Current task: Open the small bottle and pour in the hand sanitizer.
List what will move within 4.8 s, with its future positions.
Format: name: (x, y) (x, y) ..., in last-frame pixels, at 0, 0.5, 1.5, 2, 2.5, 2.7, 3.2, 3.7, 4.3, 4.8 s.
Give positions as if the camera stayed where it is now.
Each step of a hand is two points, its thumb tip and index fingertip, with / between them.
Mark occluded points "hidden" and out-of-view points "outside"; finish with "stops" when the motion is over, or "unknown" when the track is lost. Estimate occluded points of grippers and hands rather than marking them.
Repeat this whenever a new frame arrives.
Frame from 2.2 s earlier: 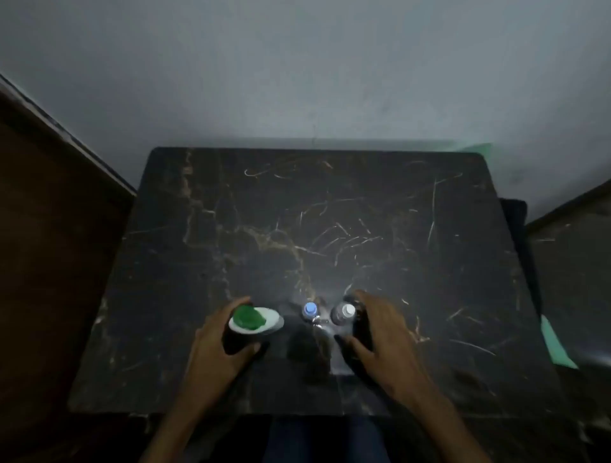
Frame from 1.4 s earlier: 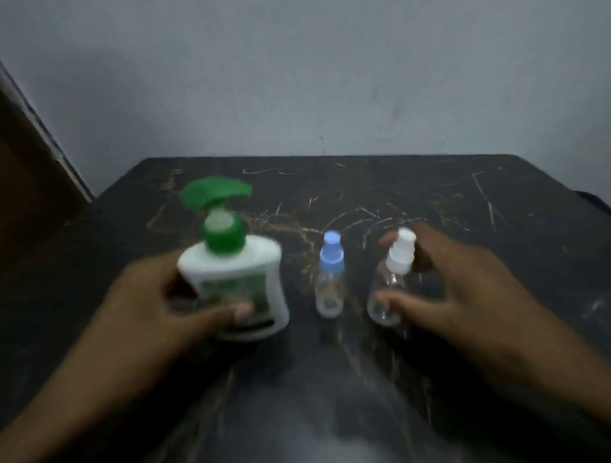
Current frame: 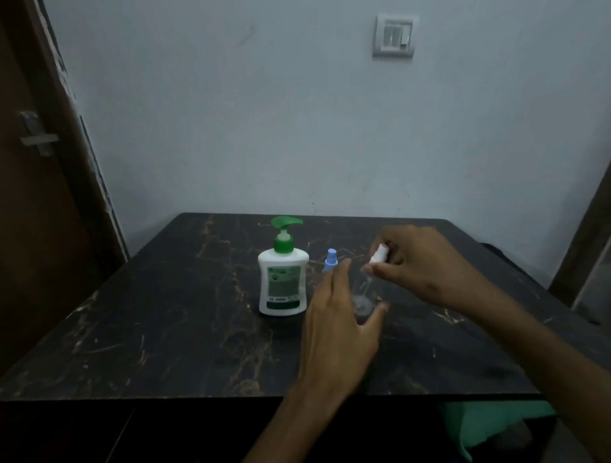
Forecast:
small clear plastic bottle: (364, 291) (372, 307) (335, 319) (323, 350) (332, 310) (340, 298) (338, 277) (326, 247) stops
white spray cap with tube: (379, 255) (385, 272) (437, 202) (321, 264) (336, 280) stops
left hand: (386, 300)/(354, 257) (385, 306)/(381, 291) (349, 317)/(340, 299) (342, 363)/(332, 324) (346, 310)/(336, 295) (351, 298)/(339, 279) (268, 147)/(270, 163) (276, 195)/(278, 199) (287, 196)/(288, 199) (284, 194)/(289, 200)
right hand: (365, 267)/(376, 263) (392, 288)/(372, 285) (437, 196)/(425, 196) (325, 265)/(321, 266) (361, 259)/(352, 250) (364, 299)/(355, 273) (335, 298)/(341, 268) (319, 265)/(329, 231) (318, 260)/(327, 237) (329, 278)/(340, 242)

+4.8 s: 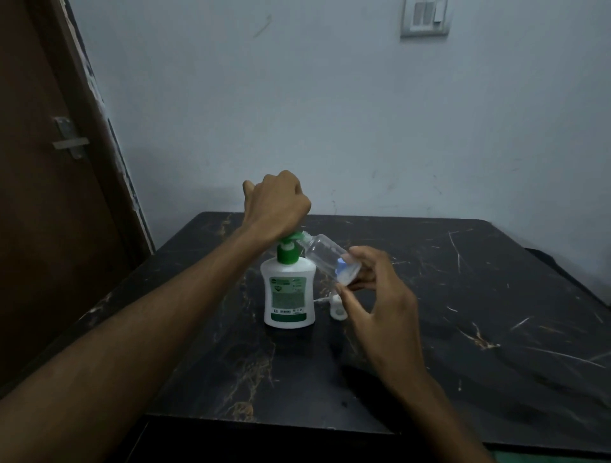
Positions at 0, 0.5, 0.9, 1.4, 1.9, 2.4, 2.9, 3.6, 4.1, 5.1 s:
left hand: (293, 197)/(298, 202) (296, 194)/(301, 202) (297, 193)/(301, 201) (301, 196)/(304, 202) (302, 195)/(304, 203) (305, 198)/(308, 205) (304, 192)/(305, 201) (307, 193)/(306, 204) (310, 194)/(306, 203) (312, 190)/(309, 202)
right hand: (336, 292)/(349, 253) (337, 292)/(356, 252) (337, 294)/(353, 259) (336, 294)/(350, 266) stops

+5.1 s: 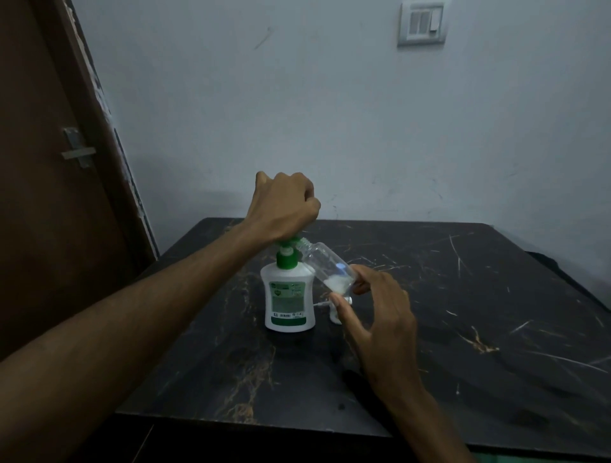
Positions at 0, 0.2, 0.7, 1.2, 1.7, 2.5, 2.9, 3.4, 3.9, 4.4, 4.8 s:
right hand: (338, 295)/(349, 270) (337, 297)/(349, 269) (336, 296)/(348, 269) (336, 297)/(348, 271) (335, 298)/(349, 270) (340, 299)/(361, 256) (338, 299)/(355, 261) stops

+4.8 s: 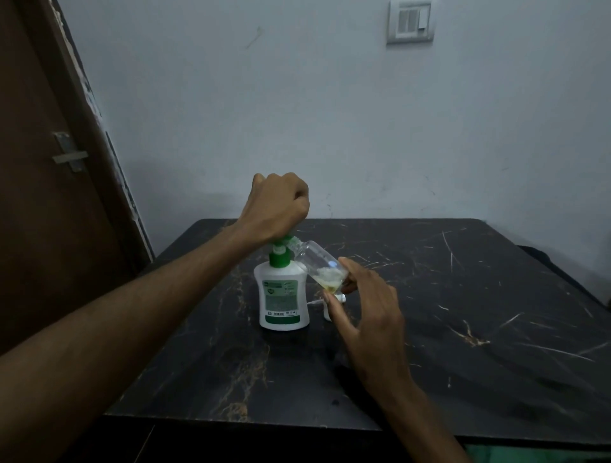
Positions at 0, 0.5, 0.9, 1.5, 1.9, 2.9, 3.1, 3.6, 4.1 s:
left hand: (296, 197)/(298, 211) (295, 207)/(293, 217) stops

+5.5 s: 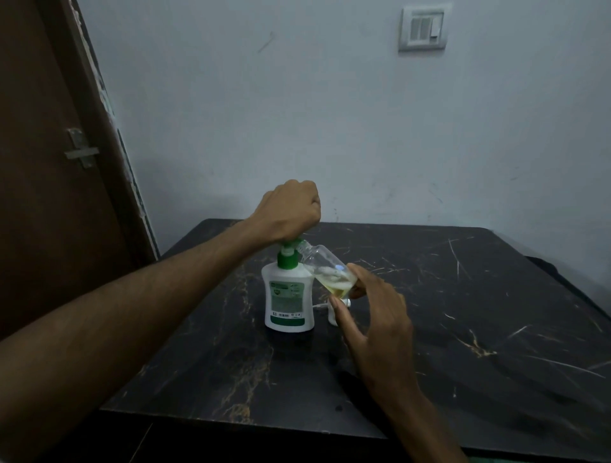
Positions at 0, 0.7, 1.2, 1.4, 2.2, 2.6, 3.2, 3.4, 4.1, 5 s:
right hand: (336, 303)/(351, 269) (336, 301)/(352, 267) (335, 302)/(351, 267) (336, 300)/(353, 266) (336, 298)/(350, 266) (335, 301)/(351, 268) (336, 298)/(351, 266) (332, 299)/(348, 266) (325, 290)/(341, 264) (321, 292)/(338, 269)

